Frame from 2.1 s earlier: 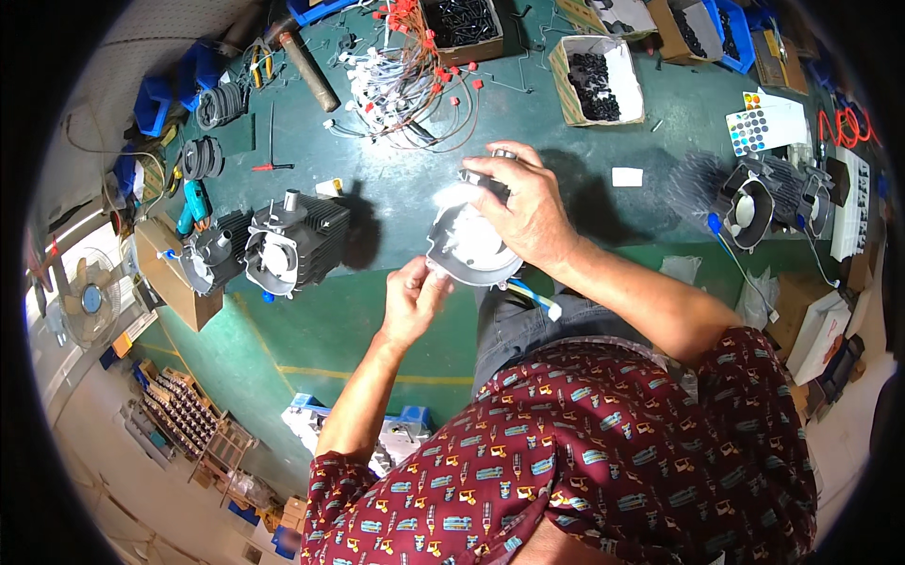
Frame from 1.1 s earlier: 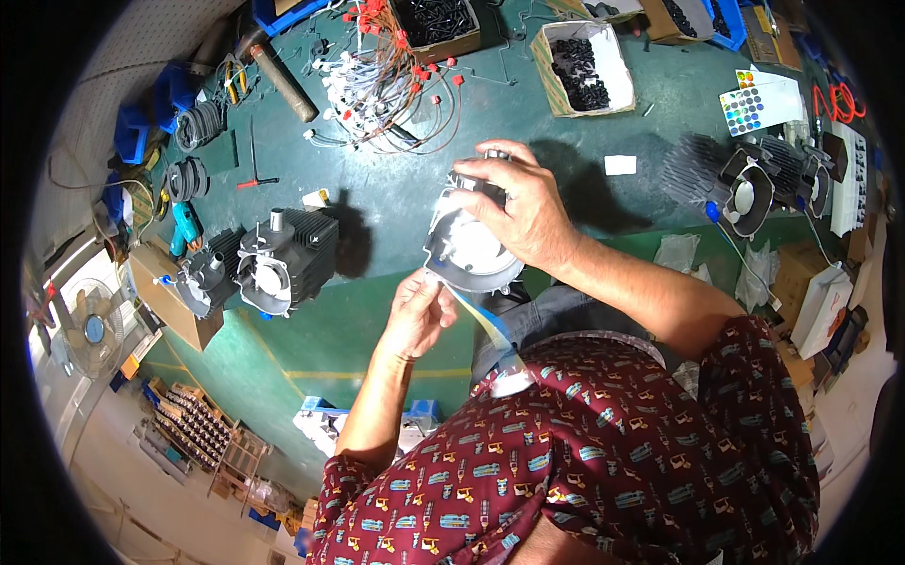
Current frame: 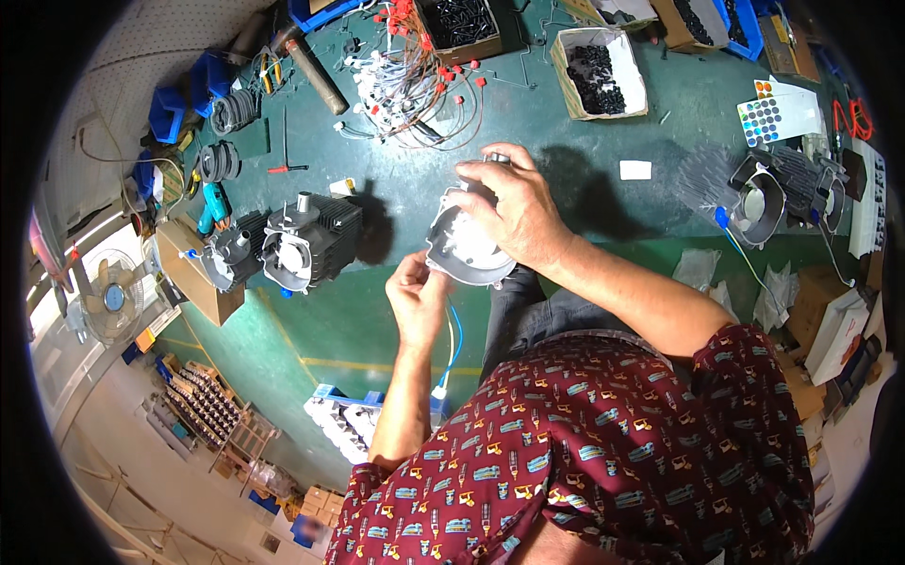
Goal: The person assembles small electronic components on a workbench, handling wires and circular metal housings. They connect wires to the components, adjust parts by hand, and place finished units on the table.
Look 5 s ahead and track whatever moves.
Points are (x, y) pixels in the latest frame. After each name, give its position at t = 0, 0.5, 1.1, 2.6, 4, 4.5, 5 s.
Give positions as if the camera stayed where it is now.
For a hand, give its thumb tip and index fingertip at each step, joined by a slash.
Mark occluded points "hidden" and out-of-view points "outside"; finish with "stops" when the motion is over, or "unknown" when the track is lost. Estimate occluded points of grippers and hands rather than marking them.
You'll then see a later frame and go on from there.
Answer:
finned metal housing: (470, 237) (467, 239) (455, 241) (443, 234) (456, 236) (459, 236) (468, 232)
blue plug with wires and white connector: (452, 325) (448, 320) (462, 313) (439, 328) (448, 315) (466, 310) (446, 256)
left hand: (444, 265)/(441, 255) (433, 274)/(438, 259) (434, 275)/(436, 263) (431, 263)/(425, 248) (427, 264)/(434, 261) (433, 265)/(444, 276) (445, 266)/(427, 272)
right hand: (459, 201)/(464, 177) (450, 204)/(456, 178) (437, 203)/(439, 181) (429, 191)/(434, 167) (440, 201)/(444, 175) (443, 196)/(449, 170) (460, 195)/(465, 169)

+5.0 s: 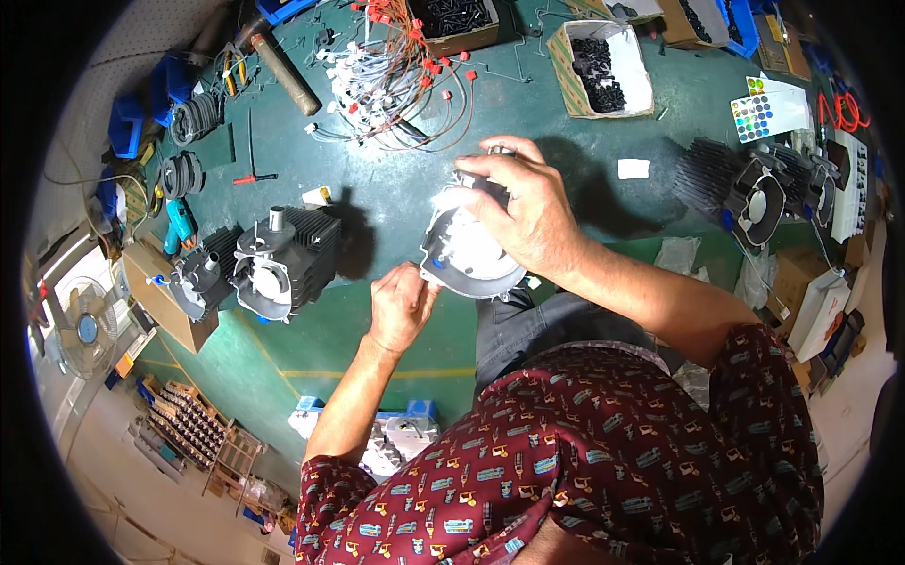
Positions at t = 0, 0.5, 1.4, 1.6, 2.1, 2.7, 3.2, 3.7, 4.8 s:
finned metal housing: (471, 244) (476, 243) (476, 231) (475, 230) (508, 224) (566, 192) (569, 186) (586, 178) (553, 207)
blue plug with wires and white connector: (438, 266) (491, 312) (467, 300) (467, 302) (491, 307) (571, 240) (585, 239) (603, 239) (558, 271)
left hand: (437, 277)/(419, 285) (440, 284)/(428, 259) (431, 257)/(427, 239) (438, 258)/(427, 237) (464, 258)/(470, 260) (575, 247)/(560, 237) (586, 248)/(574, 243) (604, 252)/(596, 247) (554, 256)/(537, 248)
right hand: (461, 202)/(465, 172) (463, 196)/(470, 167) (473, 178)/(479, 152) (473, 174)/(476, 148) (509, 176)/(508, 150) (620, 135)/(607, 124) (632, 131)/(610, 127) (654, 128)/(624, 124) (575, 136)/(572, 123)

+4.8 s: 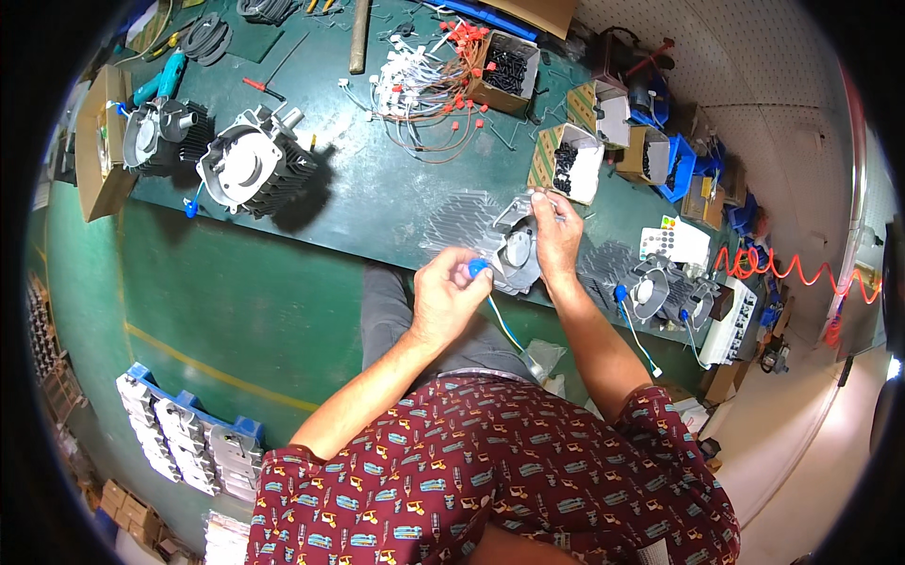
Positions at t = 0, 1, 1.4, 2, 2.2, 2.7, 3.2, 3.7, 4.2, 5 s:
finned metal housing: (492, 243) (450, 247) (455, 244) (454, 247) (453, 247) (446, 247) (444, 249) (446, 253) (440, 247) (428, 248)
blue plug with wires and white connector: (486, 287) (415, 319) (406, 317) (401, 318) (400, 322) (399, 321) (384, 334) (371, 328) (366, 322) (374, 313)
left hand: (488, 273)/(477, 262) (393, 268)/(398, 267) (390, 265)/(397, 269) (391, 274)/(396, 273) (385, 277)/(382, 272) (387, 266)/(389, 257) (394, 276)/(389, 253) (391, 271)/(391, 255) (384, 265)/(383, 249) (372, 273)/(368, 270)
right hand: (536, 197)/(534, 189) (455, 201)/(489, 175) (457, 200)/(488, 176) (455, 205)/(487, 176) (454, 205)/(483, 174) (450, 209)/(463, 190) (452, 204)/(464, 192) (451, 212)/(464, 197) (445, 203)/(458, 191) (430, 209)/(444, 194)

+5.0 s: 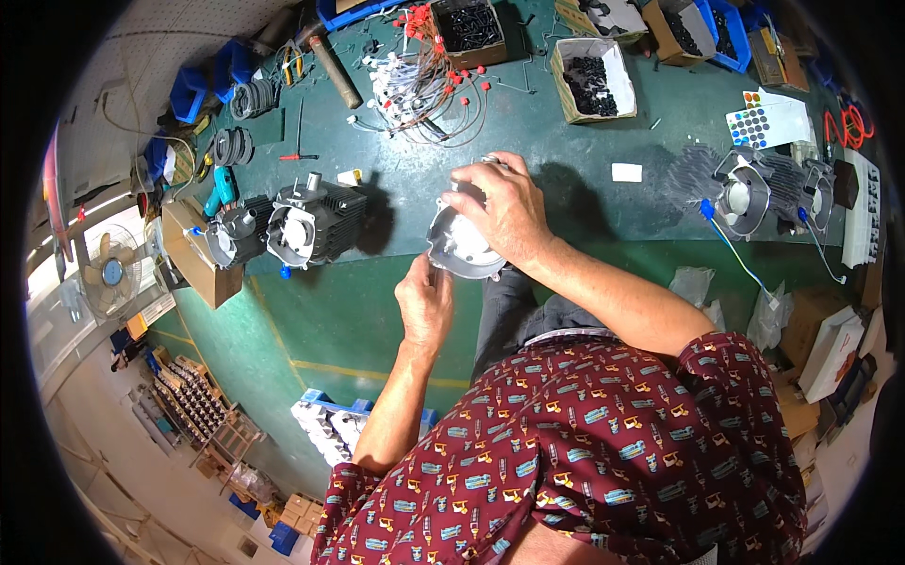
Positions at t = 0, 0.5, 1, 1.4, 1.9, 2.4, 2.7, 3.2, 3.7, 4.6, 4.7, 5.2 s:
finned metal housing: (467, 234) (471, 232) (475, 233) (480, 225) (479, 226) (482, 225) (483, 225) (480, 225) (482, 222) (481, 226) stops
blue plug with wires and white connector: (452, 304) (456, 298) (467, 304) (526, 283) (474, 287) (506, 294) (531, 285) (483, 298) (504, 294) (455, 254) (458, 255) (477, 300)
left hand: (441, 268)/(437, 267) (436, 259)/(446, 255) (443, 261)/(452, 274) (451, 256)/(445, 262) (444, 256)/(449, 266) (458, 262)/(460, 274) (457, 260)/(444, 261) (446, 253)/(454, 265) (455, 257)/(453, 270) (458, 265)/(447, 267) (458, 264)/(445, 266) (446, 260)/(453, 274)
right hand: (451, 199)/(461, 178) (458, 191)/(470, 172) (463, 192)/(471, 173) (477, 183)/(486, 163) (473, 188)/(480, 166) (475, 185)/(486, 169) (478, 187)/(487, 166) (472, 183)/(483, 164) (474, 181)/(484, 164) (471, 187)/(481, 167) (472, 187)/(481, 167) (463, 192)/(474, 174)

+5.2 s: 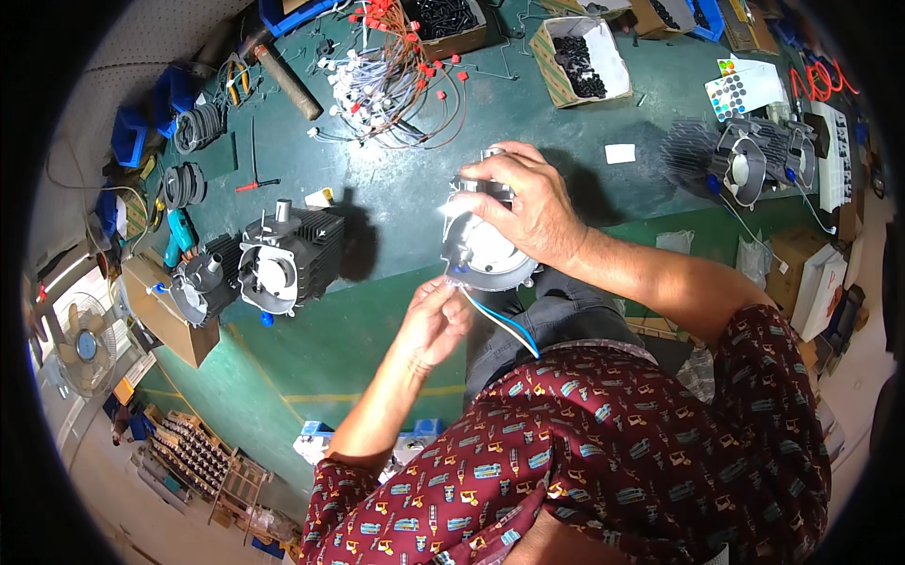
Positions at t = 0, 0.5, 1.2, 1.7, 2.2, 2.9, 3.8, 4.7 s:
finned metal housing: (488, 242) (473, 250) (468, 248) (485, 232) (487, 228) (489, 219) (490, 233) (501, 229)
blue plug with wires and white connector: (492, 314) (475, 344) (467, 357) (506, 317) (517, 300) (515, 278) (516, 292) (473, 290)
left hand: (450, 275)/(461, 290) (444, 277)/(439, 263) (433, 263)/(434, 262) (438, 262)/(448, 268) (448, 269)/(452, 275) (454, 269)/(456, 279) (451, 270)/(452, 290) (463, 265)/(479, 275)
right hand: (467, 198)/(476, 176) (450, 206)/(460, 181) (449, 195)/(461, 173) (470, 182)/(480, 162) (471, 179)/(479, 157) (474, 173)/(483, 152) (478, 188)/(486, 165) (488, 181)/(491, 140)

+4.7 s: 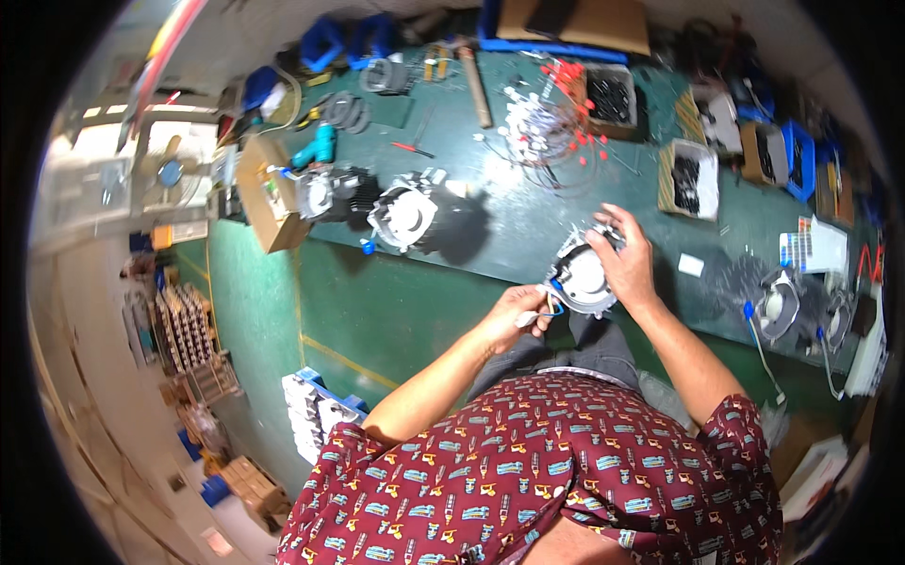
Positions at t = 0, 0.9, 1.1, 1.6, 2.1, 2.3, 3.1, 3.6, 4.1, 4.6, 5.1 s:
finned metal housing: (406, 213) (406, 213) (406, 213) (406, 213) (406, 213) (406, 213) (415, 222) (414, 222) (422, 217) (425, 208) (427, 188)
blue plug with wires and white connector: (369, 247) (388, 248) (384, 249) (373, 248) (392, 241) (404, 233) (378, 253) (377, 249) (388, 231) (404, 212) hidden
left hand: (543, 288)/(550, 303) (404, 256)/(397, 237) (397, 254)/(392, 238) (376, 240)/(388, 242) (398, 226)/(408, 225) (412, 212)/(421, 212) (390, 226)/(396, 226) (389, 232)/(392, 221) (402, 230)/(402, 224) (406, 211)/(406, 210) (406, 210)/(406, 204)
right hand: (591, 235)/(605, 209) (627, 316)/(613, 324) (604, 303)/(593, 317) (378, 276)/(387, 288) (373, 291)/(385, 294) (378, 295)/(392, 300) (416, 195)/(424, 177) (415, 193)/(422, 176) (419, 190)/(428, 175) (421, 183)/(431, 168) (423, 178)/(435, 173)

